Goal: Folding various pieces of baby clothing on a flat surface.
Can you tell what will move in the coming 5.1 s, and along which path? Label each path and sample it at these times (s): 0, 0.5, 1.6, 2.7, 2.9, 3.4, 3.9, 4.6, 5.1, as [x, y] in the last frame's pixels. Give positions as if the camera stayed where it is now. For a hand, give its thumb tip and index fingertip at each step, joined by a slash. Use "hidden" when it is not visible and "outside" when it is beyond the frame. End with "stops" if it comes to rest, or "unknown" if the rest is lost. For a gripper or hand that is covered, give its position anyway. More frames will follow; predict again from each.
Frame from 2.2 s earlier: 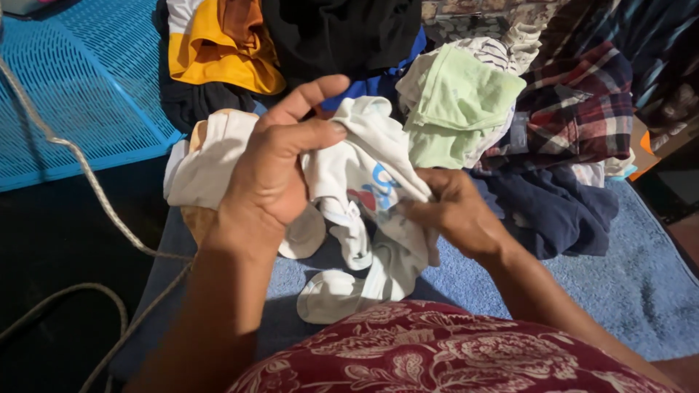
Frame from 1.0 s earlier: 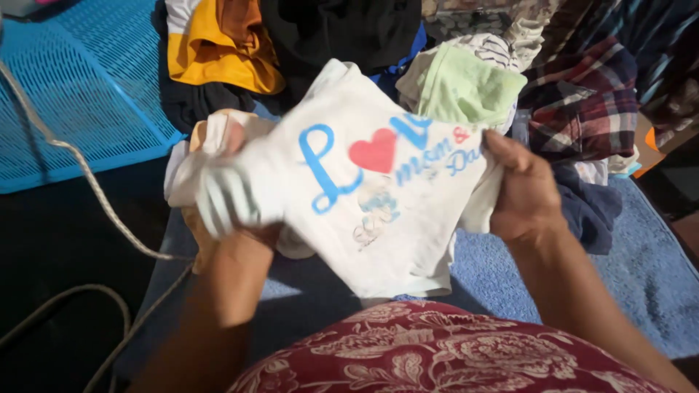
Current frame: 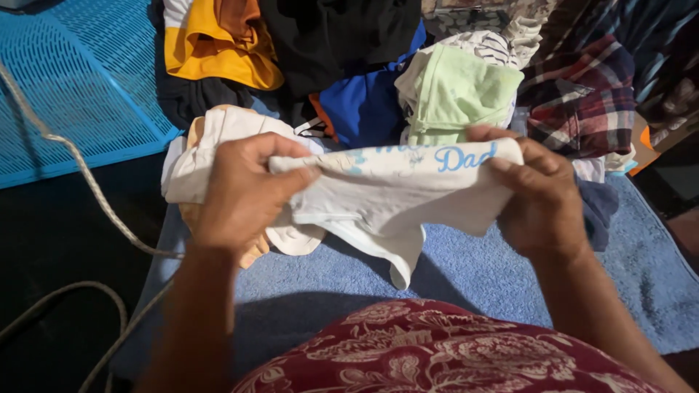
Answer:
white baby onesie with Love Mom & Dad print: [393, 191] [390, 133] [461, 183] [419, 252] [415, 252] [400, 247] [404, 250] stops
left hand: [313, 176]/[311, 155] [304, 93]/[297, 83] [381, 164]/[375, 133] [379, 238]/[358, 202] [377, 222]/[367, 210] [341, 176]/[343, 167] [392, 232]/[382, 192] [396, 208]/[398, 172] [389, 199]/[366, 168]
right hand: [497, 163]/[493, 165] [521, 106]/[512, 108] [561, 175]/[556, 146] [437, 255]/[444, 213] [445, 245]/[443, 211] [427, 228]/[422, 195] [401, 241]/[403, 203] [409, 222]/[409, 186] [417, 218]/[430, 182]

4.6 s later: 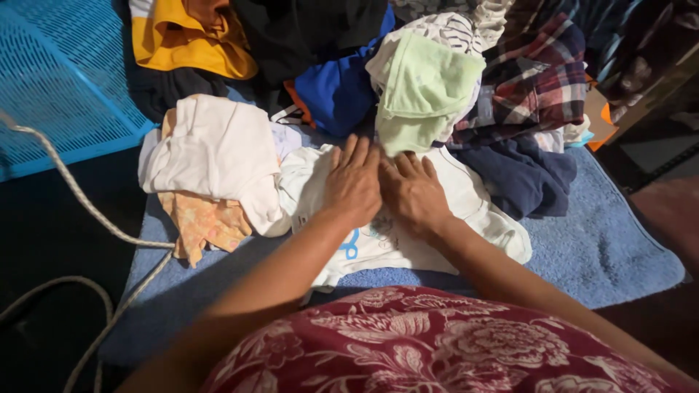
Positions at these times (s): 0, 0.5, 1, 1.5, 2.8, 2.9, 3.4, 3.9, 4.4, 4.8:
white baby onesie with Love Mom & Dad print: [388, 224] [387, 220] [390, 217] [396, 218] [397, 200] [397, 203] [389, 207] [385, 192] [385, 193] [387, 207]
left hand: [373, 180]/[374, 146] [366, 172]/[343, 144] [377, 177]/[355, 140] [379, 230]/[356, 191] [368, 251]/[358, 227] [333, 253]/[343, 235] [323, 242]/[320, 230] [306, 228]/[312, 205] [298, 206]/[296, 184] [289, 239]/[300, 221]
right hand: [385, 191]/[384, 158] [393, 187]/[404, 154] [405, 184]/[419, 152] [421, 243]/[425, 204] [456, 258]/[436, 234] [475, 241]/[459, 235] [441, 264]/[437, 215] [433, 227]/[430, 217] [450, 241]/[455, 233] [480, 231]/[482, 225]

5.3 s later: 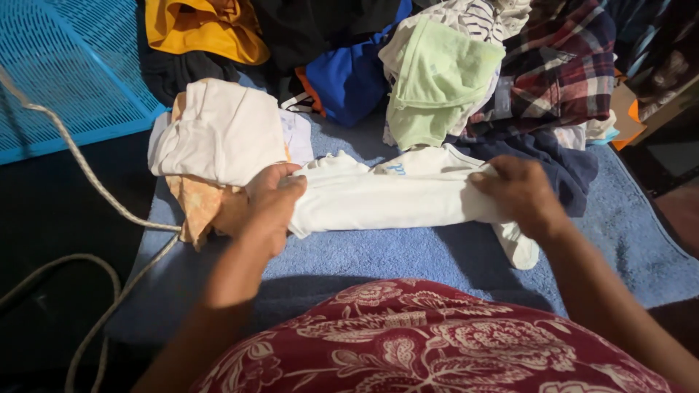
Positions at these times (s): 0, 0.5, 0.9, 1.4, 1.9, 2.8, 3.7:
white baby onesie with Love Mom & Dad print: [393, 196] [392, 208] [393, 215] [391, 215] [390, 212] [392, 225] [403, 226]
left hand: [306, 182]/[300, 170] [308, 212]/[285, 177] [313, 222]/[294, 188] [328, 162]/[343, 135] [328, 155]/[332, 147] [318, 237]/[319, 235] [379, 231]/[361, 190]
right hand: [475, 177]/[475, 178] [472, 203]/[478, 196] [474, 206]/[480, 204] [449, 167]/[437, 143] [458, 164]/[454, 155] [475, 214]/[471, 208] [426, 224]/[436, 188]

